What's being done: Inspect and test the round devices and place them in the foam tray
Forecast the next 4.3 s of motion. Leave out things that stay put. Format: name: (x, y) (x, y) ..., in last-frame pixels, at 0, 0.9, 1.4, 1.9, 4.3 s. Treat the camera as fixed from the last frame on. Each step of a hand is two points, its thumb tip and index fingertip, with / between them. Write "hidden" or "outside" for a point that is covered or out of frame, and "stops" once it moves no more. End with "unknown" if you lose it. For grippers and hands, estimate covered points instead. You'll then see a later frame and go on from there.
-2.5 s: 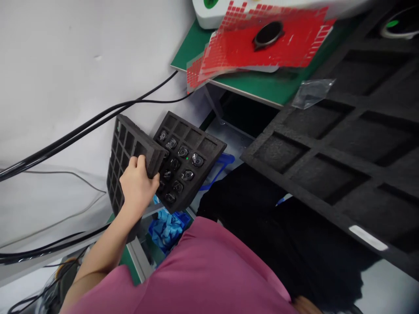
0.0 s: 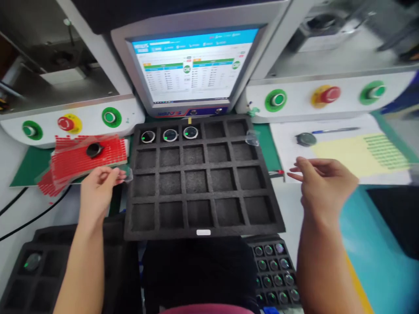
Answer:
black foam tray: (198, 179) (198, 179) (198, 179) (198, 179) (225, 245)
clear protective film: (126, 174) (168, 195) (283, 132) (264, 139) hidden
clear protective film: (293, 170) (243, 179) (281, 132) (263, 139) hidden
left hand: (120, 171)/(116, 173) (164, 186)/(151, 190) (178, 200)/(171, 206) (168, 200)/(164, 205) unknown
right hand: (296, 159)/(302, 164) (252, 178)/(251, 173) (283, 131)/(288, 139) (268, 132)/(276, 129) (371, 281)/(313, 234)

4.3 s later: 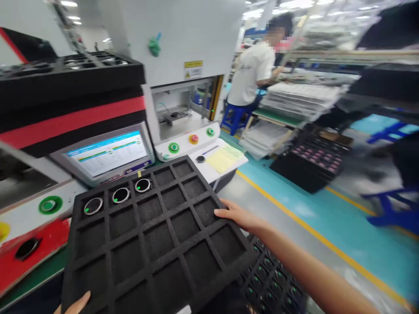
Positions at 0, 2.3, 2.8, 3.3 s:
black foam tray: (151, 240) (260, 260) stops

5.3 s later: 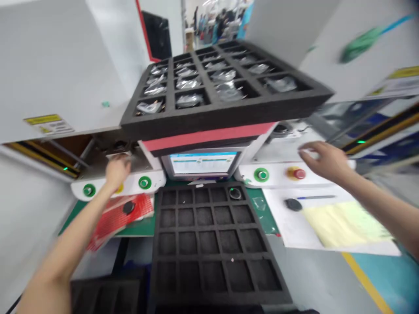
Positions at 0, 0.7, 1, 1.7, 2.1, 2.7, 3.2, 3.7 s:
round black smartwatch body: (128, 208) (128, 208) (128, 208) (128, 208) (130, 209) (130, 201) (172, 239) hidden
round black smartwatch body: (293, 204) (293, 204) (293, 204) (296, 202) (296, 209) (279, 211) (268, 237) (278, 232)
round black smartwatch body: (120, 146) (111, 146) (107, 146) (179, 226) stops
round black smartwatch body: (280, 129) (297, 124) (303, 122) (235, 229) stops

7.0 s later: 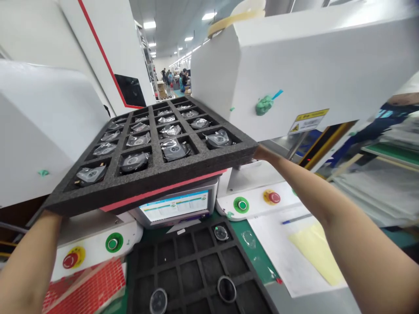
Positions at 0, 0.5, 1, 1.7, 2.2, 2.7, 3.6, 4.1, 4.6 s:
round black smartwatch body: hidden hidden (73, 206) (73, 217) (73, 217) hidden hidden hidden hidden
round black smartwatch body: hidden hidden (249, 158) (251, 172) (251, 172) hidden hidden hidden hidden
round black smartwatch body: (158, 302) (158, 302) (158, 302) (158, 302) (160, 298) (153, 299) outside outside outside
red sticker sheet: (85, 292) (85, 292) (85, 292) (85, 292) (85, 292) (96, 301) outside stops

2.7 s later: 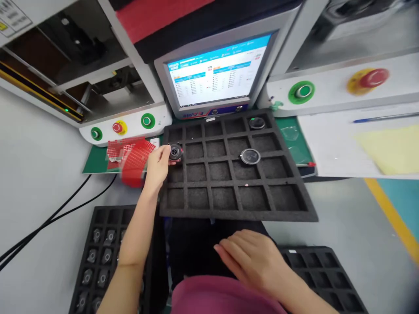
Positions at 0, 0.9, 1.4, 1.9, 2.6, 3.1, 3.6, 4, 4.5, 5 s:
clear protective film: (290, 133) (290, 133) (290, 133) (290, 133) (290, 133) (290, 133) (290, 133) (289, 128) (305, 133) (230, 196)
round black smartwatch body: (175, 154) (175, 226) (170, 217) (182, 220) (184, 217) (190, 214) (185, 196) (197, 193) (212, 191) (216, 192)
red sticker sheet: (136, 161) (172, 198) (172, 198) (172, 198) (172, 198) hidden hidden hidden hidden hidden
left hand: (172, 145)/(178, 153) (168, 229)/(177, 221) (164, 220)/(170, 211) (177, 225)/(181, 214) (179, 219)/(187, 212) (188, 219)/(189, 206) (186, 192)/(185, 191) (202, 189)/(196, 186) (216, 190)/(216, 189) (215, 193)/(221, 189)

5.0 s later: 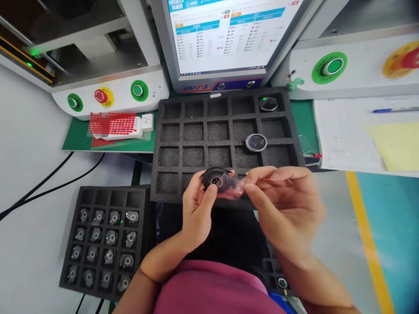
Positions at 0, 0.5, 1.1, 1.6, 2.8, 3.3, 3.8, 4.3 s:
clear protective film: (234, 186) (222, 186) (220, 185) (203, 167) hidden hidden hidden hidden
round black smartwatch body: (216, 181) (219, 184) (218, 185) (205, 166) hidden hidden (182, 100) (179, 102)
left hand: (217, 182)/(222, 177) (205, 179)/(230, 186) (223, 185)/(230, 186) (208, 164)/(202, 165) unknown
right hand: (246, 186)/(276, 184) (235, 180)/(256, 172) (232, 177)/(245, 170) (262, 164)/(275, 155) (401, 185)/(387, 179) outside (399, 224)/(387, 223) (361, 202)/(350, 205)

